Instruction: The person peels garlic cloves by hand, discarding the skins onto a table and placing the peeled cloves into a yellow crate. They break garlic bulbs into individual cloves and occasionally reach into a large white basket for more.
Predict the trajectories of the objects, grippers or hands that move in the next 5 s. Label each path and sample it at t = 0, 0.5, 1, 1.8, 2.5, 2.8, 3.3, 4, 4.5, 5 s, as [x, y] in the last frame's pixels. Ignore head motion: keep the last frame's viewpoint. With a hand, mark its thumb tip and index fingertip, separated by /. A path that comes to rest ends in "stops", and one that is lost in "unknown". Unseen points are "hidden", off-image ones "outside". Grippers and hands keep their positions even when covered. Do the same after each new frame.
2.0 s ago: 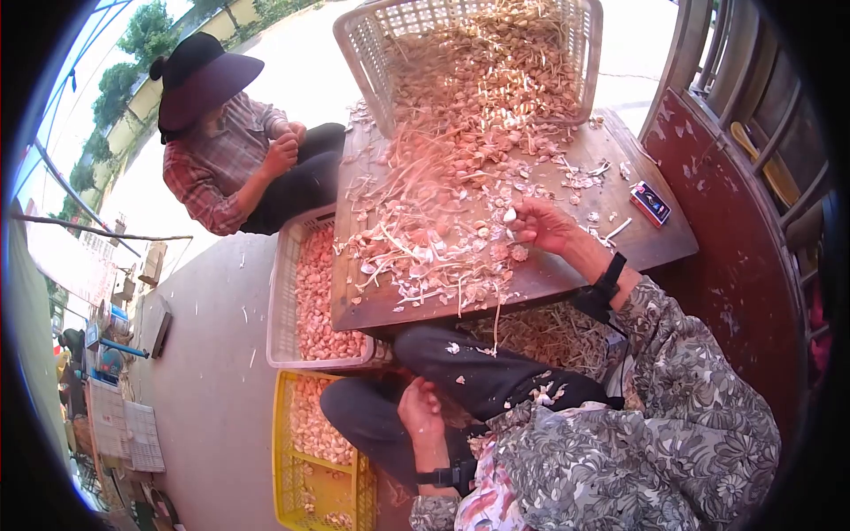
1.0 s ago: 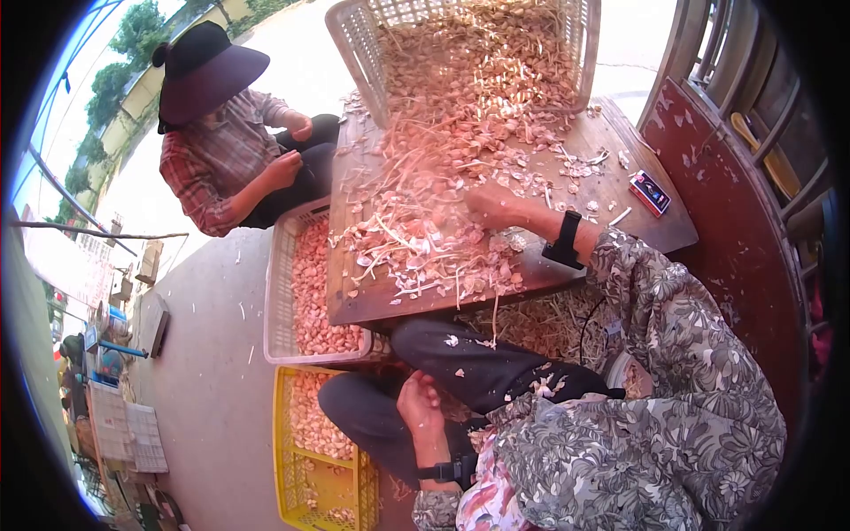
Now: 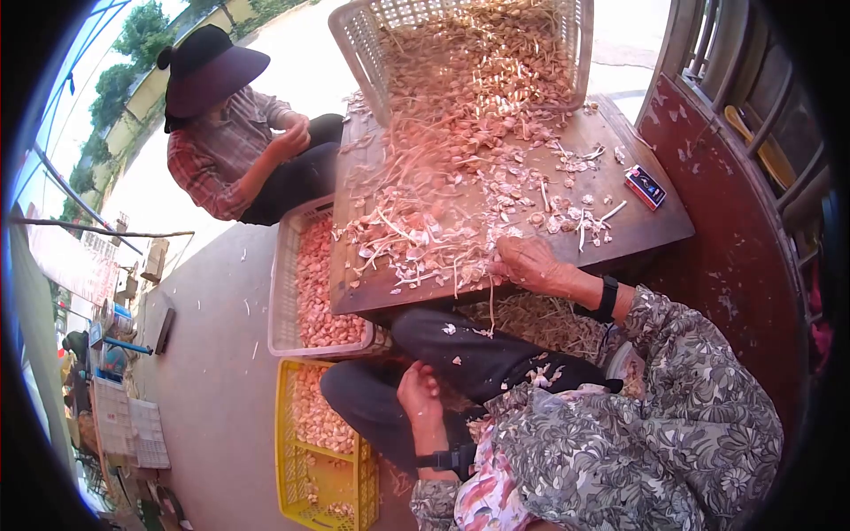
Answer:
pale garlic clove: hidden [505, 245] [515, 406] hidden hidden [269, 368] hidden hidden hidden hidden
right hand: [494, 265]/[510, 257] [514, 232]/[516, 245] [535, 396]/[508, 415] outside outside [279, 371]/[270, 355] [433, 208]/[438, 201] [402, 257]/[396, 267] outside [735, 493]/[691, 524]

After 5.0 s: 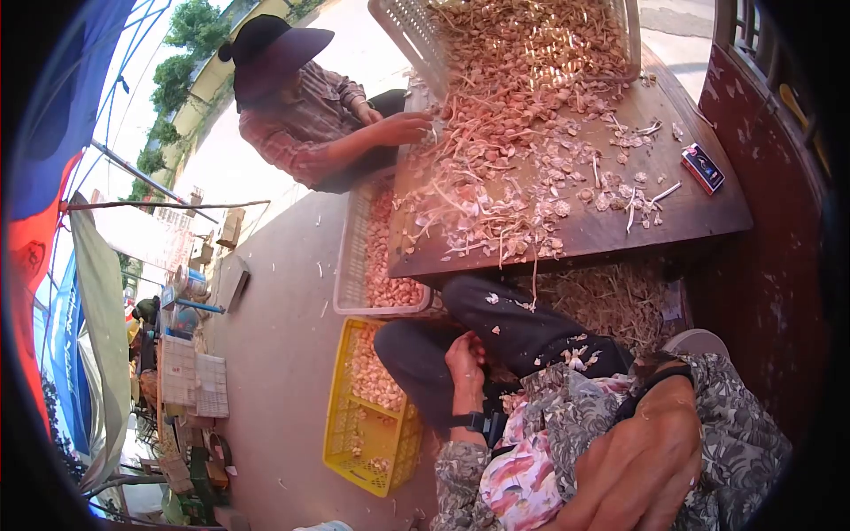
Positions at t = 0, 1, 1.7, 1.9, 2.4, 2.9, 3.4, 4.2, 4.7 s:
pinkish garlic clove: hidden hidden hidden hidden [460, 177] [377, 333] [375, 303] [374, 274] [406, 260]
left hand: [465, 336]/[472, 331] [429, 312]/[460, 297] [405, 246]/[417, 238] [404, 243]/[418, 235] [405, 244]/[420, 236] [403, 246]/[419, 237] [398, 249]/[411, 237] [396, 250]/[416, 237] [393, 250]/[409, 239]
right hand: outside [461, 315]/[456, 296] [462, 191]/[466, 188] [464, 191]/[466, 187] [458, 182]/[460, 179] [382, 343]/[368, 334] [364, 361]/[344, 363] [380, 285]/[373, 272] [458, 262]/[458, 251]

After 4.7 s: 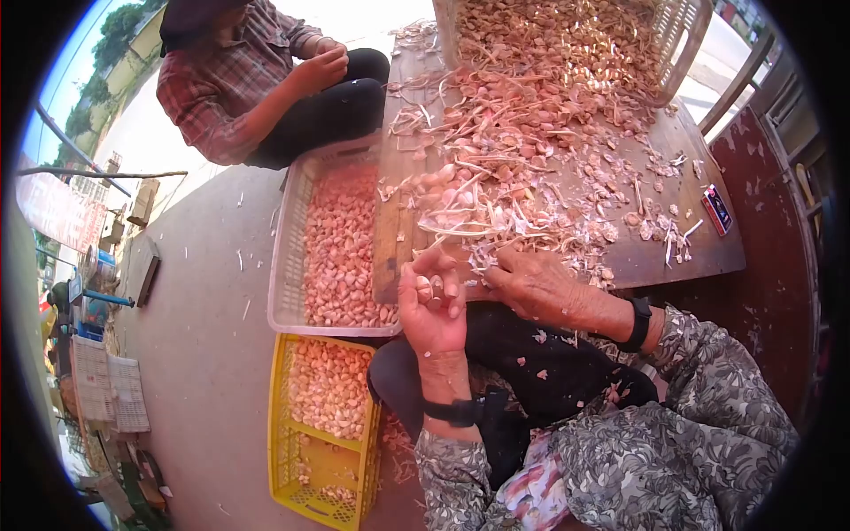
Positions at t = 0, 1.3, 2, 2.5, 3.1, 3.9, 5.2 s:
handful of garlic cloves: [430, 291] [441, 281] [438, 282] [443, 279] [455, 274] [452, 274] hidden
left hand: [400, 269]/[433, 255] [418, 266]/[441, 250] [411, 269]/[442, 251] [423, 268]/[447, 250] [429, 260]/[457, 241] [431, 262]/[450, 242] unknown
right hand: [501, 293]/[503, 278] [519, 206]/[516, 199] outside [672, 517]/[645, 521] [541, 207]/[538, 190] [571, 198]/[571, 201] [558, 174]/[566, 169]

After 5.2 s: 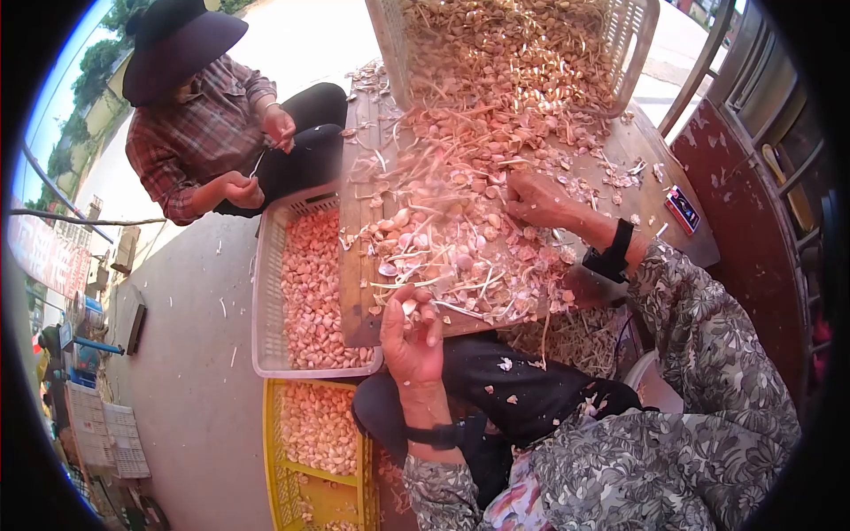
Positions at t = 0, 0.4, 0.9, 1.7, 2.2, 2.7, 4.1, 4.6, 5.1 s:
handful of garlic cloves: hidden [411, 315] [410, 314] [408, 317] [410, 314] [413, 318] [415, 322] [412, 316] [429, 337]
right hand: [510, 204]/[518, 198] [507, 216]/[501, 210] [484, 235]/[494, 232] [493, 215]/[498, 227] [463, 272]/[469, 253] [485, 226]/[479, 232] [435, 287]/[393, 290] [406, 324]/[384, 290] [405, 298]/[409, 296]

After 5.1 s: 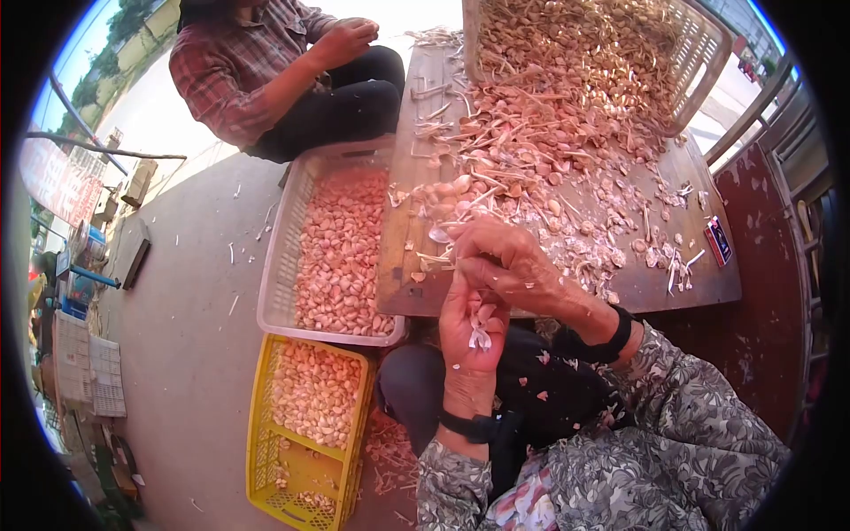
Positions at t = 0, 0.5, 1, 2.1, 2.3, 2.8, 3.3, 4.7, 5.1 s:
handful of garlic cloves: [479, 316] [481, 309] [467, 309] [432, 311] [416, 320] [407, 324] [398, 328] hidden hidden
left hand: [452, 276]/[471, 265] [454, 276]/[475, 268] [430, 280]/[458, 267] [390, 298]/[419, 274] [375, 307]/[403, 276] unknown
right hand: [467, 268]/[470, 266] [481, 240]/[476, 249] [511, 373]/[494, 334] [562, 219]/[571, 217] [554, 206]/[564, 200] [571, 193]/[575, 199] [543, 216]/[540, 214] [363, 459]/[344, 452] [371, 394]/[349, 359]

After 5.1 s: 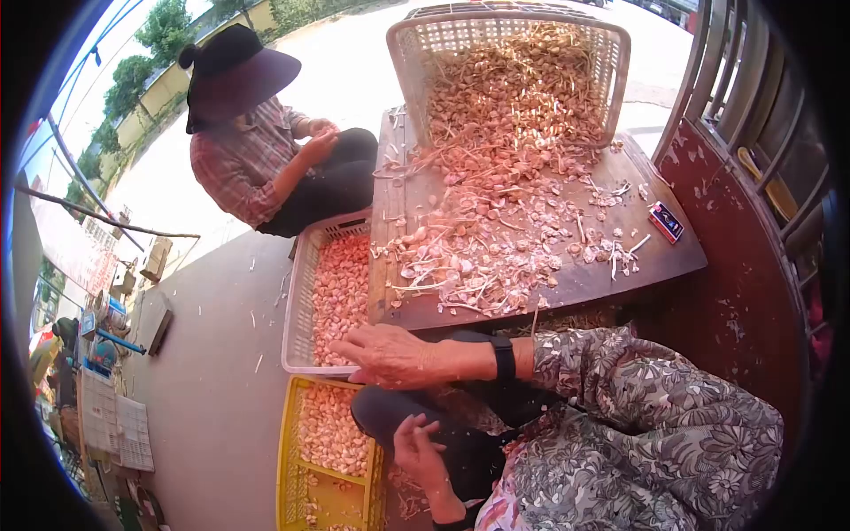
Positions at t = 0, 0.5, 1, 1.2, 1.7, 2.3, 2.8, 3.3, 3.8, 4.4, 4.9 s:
left hand: [422, 429]/[420, 418] [420, 389]/[415, 377] [451, 272]/[446, 265] [451, 270]/[446, 265] [449, 279]/[447, 270] stops
right hand: [362, 374]/[344, 347] [574, 137]/[574, 120] [560, 62]/[557, 52] [561, 88]/[556, 79] [521, 141]/[517, 131] [557, 102]/[559, 82] [543, 150]/[546, 142] [523, 207]/[520, 198] [567, 182]/[572, 184] [518, 183]/[521, 181] [526, 166]/[526, 172]

